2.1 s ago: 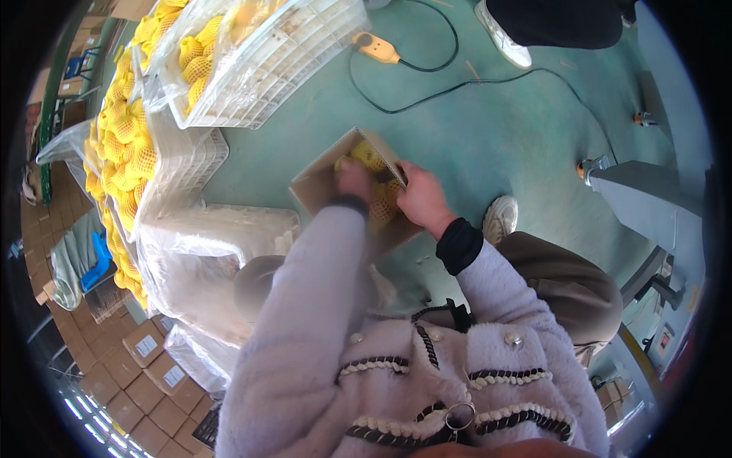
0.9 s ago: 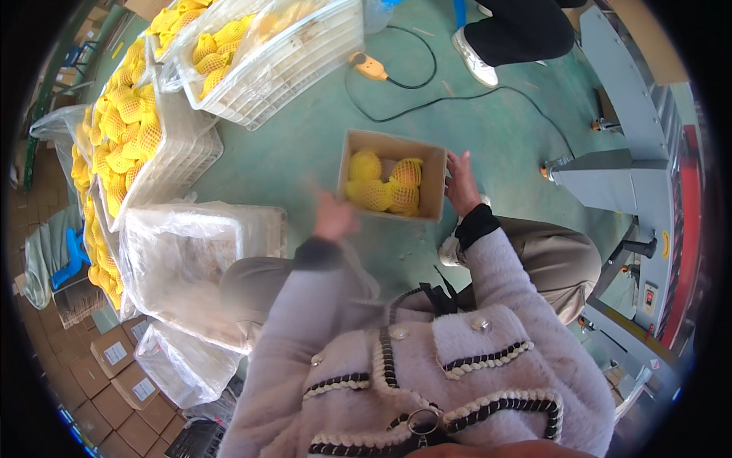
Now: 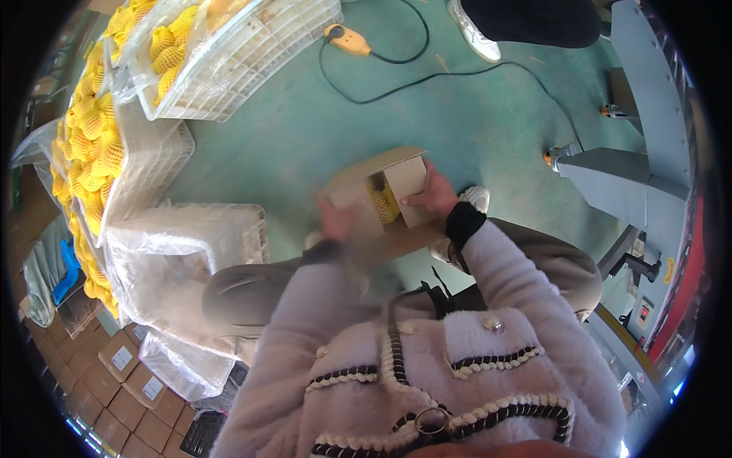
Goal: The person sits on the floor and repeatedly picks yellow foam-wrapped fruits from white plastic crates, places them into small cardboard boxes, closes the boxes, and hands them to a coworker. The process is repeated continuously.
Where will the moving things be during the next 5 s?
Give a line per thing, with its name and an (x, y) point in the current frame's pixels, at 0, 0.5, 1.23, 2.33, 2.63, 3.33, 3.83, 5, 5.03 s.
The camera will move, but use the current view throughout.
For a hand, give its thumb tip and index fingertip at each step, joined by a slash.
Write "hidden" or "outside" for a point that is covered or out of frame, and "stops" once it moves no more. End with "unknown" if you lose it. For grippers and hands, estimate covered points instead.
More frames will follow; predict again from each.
small cardboard box: (380, 204) (380, 186) (378, 186) (463, 139) (486, 125) hidden hidden hidden hidden
empty white crate with plastic liner: (181, 269) (181, 269) (181, 269) (181, 269) (181, 269) (180, 277) (157, 296) (167, 391) (167, 392)
left hand: (357, 197)/(328, 180) (345, 188)/(336, 183) (373, 197)/(357, 169) (452, 165)/(439, 141) (480, 148)/(470, 132) (205, 316)/(205, 318) (226, 363)/(214, 360) (194, 425)/(190, 426) (192, 429)/(191, 427)
right hand: (406, 196)/(415, 157) (424, 168)/(428, 139) (424, 170)/(441, 155) (450, 131)/(481, 110) (490, 107)/(511, 92) (249, 175)/(267, 164) (217, 241)/(209, 229) (316, 250)/(319, 237) (339, 253)/(342, 242)

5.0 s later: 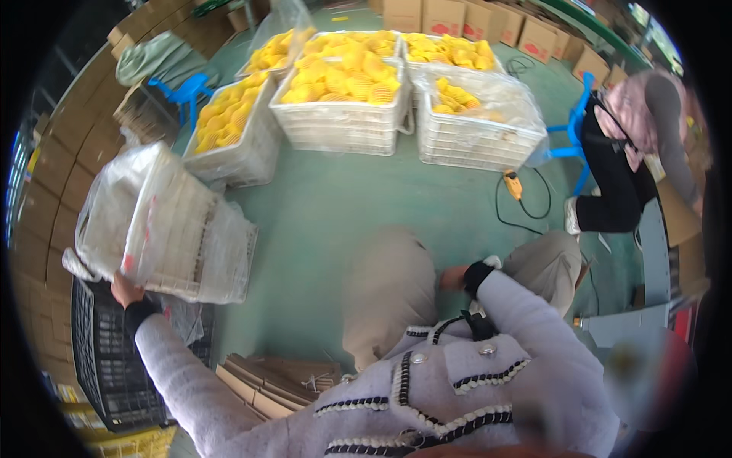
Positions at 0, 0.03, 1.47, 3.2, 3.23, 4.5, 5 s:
lined white crate partly filled with fruit: (475, 118) (475, 118) (478, 127) (458, 136) (457, 135) (469, 136) (469, 136)
small cardboard box: hidden hidden hidden (256, 457) outside hidden (364, 210)
left hand: (132, 278)/(125, 272) (128, 275)/(126, 274) (339, 315)/(338, 320) (237, 424)/(237, 442) (237, 425)/(237, 441) unknown
right hand: (440, 262)/(442, 260) (443, 280)/(445, 278) (451, 133)/(452, 113) (473, 169)/(460, 147) (471, 169)/(459, 147) (403, 205)/(421, 150) (362, 229)/(368, 198)

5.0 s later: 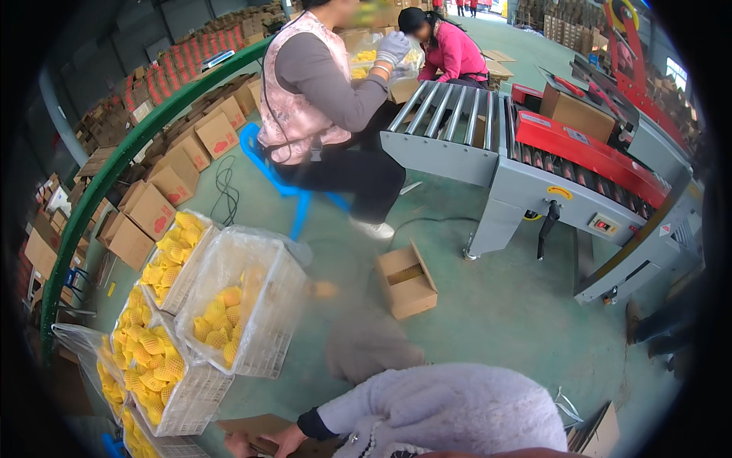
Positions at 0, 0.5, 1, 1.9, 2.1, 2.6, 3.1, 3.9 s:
small cardboard box: (269, 437) (292, 424) (267, 420) (292, 417) (298, 417) (299, 410) (301, 410) (287, 389)
left hand: (237, 426)/(235, 423) (279, 426)/(271, 422) (250, 447)/(246, 443) (301, 429)/(264, 424) (292, 430)/(263, 431) (284, 427)/(278, 429) (329, 448)/(330, 445) (280, 380)/(261, 375)
right hand: outside/(258, 432) (291, 435)/(273, 407) (279, 384)/(280, 381) (281, 407)/(280, 370) (299, 402)/(299, 378) (309, 382)/(300, 373) (280, 368)/(288, 355) (292, 401)/(280, 381)

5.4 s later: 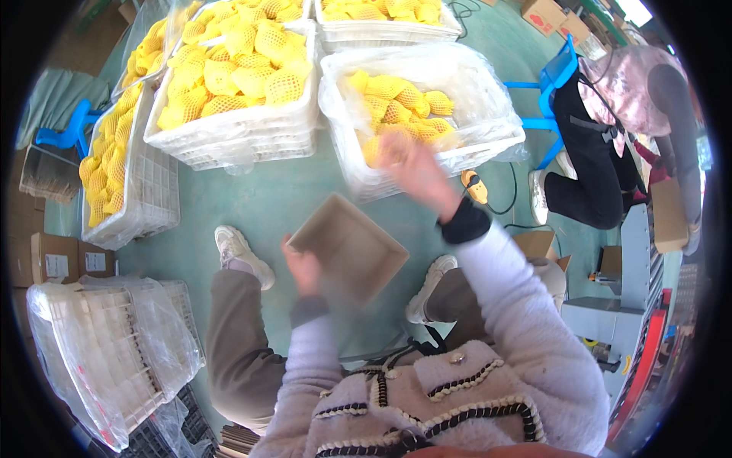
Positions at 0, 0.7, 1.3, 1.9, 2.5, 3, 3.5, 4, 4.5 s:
yellow foam-wrapped fruit: (377, 151) (403, 136) (381, 217) (323, 243) stops
yellow foam-wrapped fruit: hidden hidden hidden (438, 137) (429, 107) (339, 228) stops
left hand: (309, 247)/(287, 234) (305, 254)/(296, 235) (307, 251)/(297, 235) (305, 246)/(297, 238) (306, 253)/(296, 237) (309, 251)/(299, 236) (307, 251)/(299, 238) (300, 259)/(283, 246) (305, 260)/(297, 243)
right hand: (374, 188)/(375, 165) (404, 135)/(410, 118) (406, 193)/(372, 183) (363, 188)/(355, 185) (427, 119)/(425, 103) (348, 226)/(347, 220) (322, 244)/(319, 225) (356, 83)/(364, 72) (346, 100)/(355, 89)

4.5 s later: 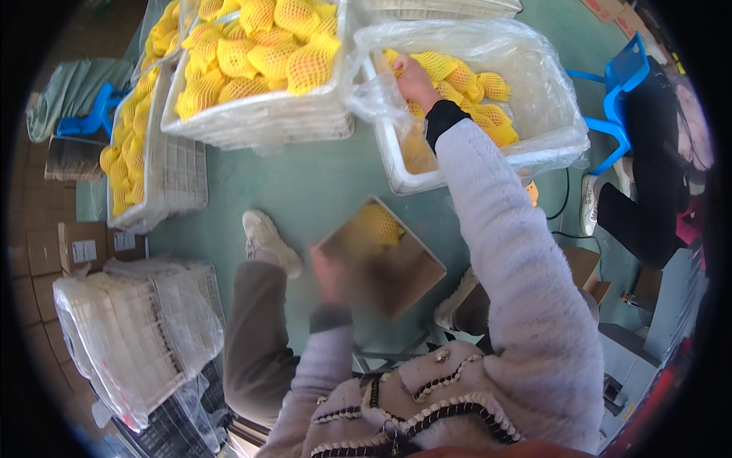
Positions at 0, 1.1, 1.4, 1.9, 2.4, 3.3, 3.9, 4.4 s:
small cardboard box: (380, 258) (374, 249) (380, 255) (381, 255) (378, 253) (385, 252) (376, 255) (402, 248)
yellow foam-wrapped fruit: (395, 65) (387, 272) (390, 266) (390, 266) (390, 266) (390, 266) (390, 266) hidden
yellow foam-wrapped fruit: hidden (421, 90) (428, 84) (426, 87) (401, 249) (417, 241) hidden hidden
left hand: (334, 258)/(326, 239) (337, 247)/(328, 233) (334, 242)/(324, 236) (332, 251)/(326, 236) (338, 251)/(324, 233) (342, 251)/(328, 231) (331, 255)/(324, 238) (380, 277)/(369, 268)
right hand: (387, 79)/(398, 66) (374, 280)/(368, 272) (432, 105)/(420, 78) (424, 105)/(433, 68) (404, 261)/(388, 253) (406, 244)/(407, 238) (368, 249)/(365, 233) (410, 242)/(413, 222)

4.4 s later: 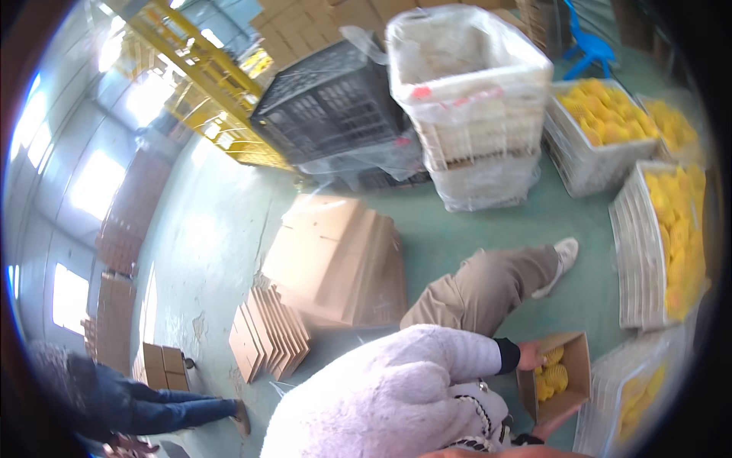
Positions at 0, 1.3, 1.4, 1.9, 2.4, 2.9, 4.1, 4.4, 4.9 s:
small cardboard box: (555, 376) (530, 382) (531, 384) (549, 380) (548, 368) (538, 366) (531, 374) (566, 408) outside
left hand: (543, 364)/(542, 352) (496, 379)/(499, 379) (495, 380)/(493, 381) (544, 369)/(564, 350) (523, 367)/(543, 347) (519, 370)/(519, 357) (513, 357)/(521, 349) (532, 395)/(544, 385) (583, 427)/(607, 415)
right hand: (556, 380)/(564, 378) (568, 418)/(565, 414) (562, 425)/(556, 422) (557, 390)/(566, 405) (554, 369)/(564, 378) (553, 376)/(559, 367) (567, 392)/(552, 387) (599, 426)/(592, 424) unknown

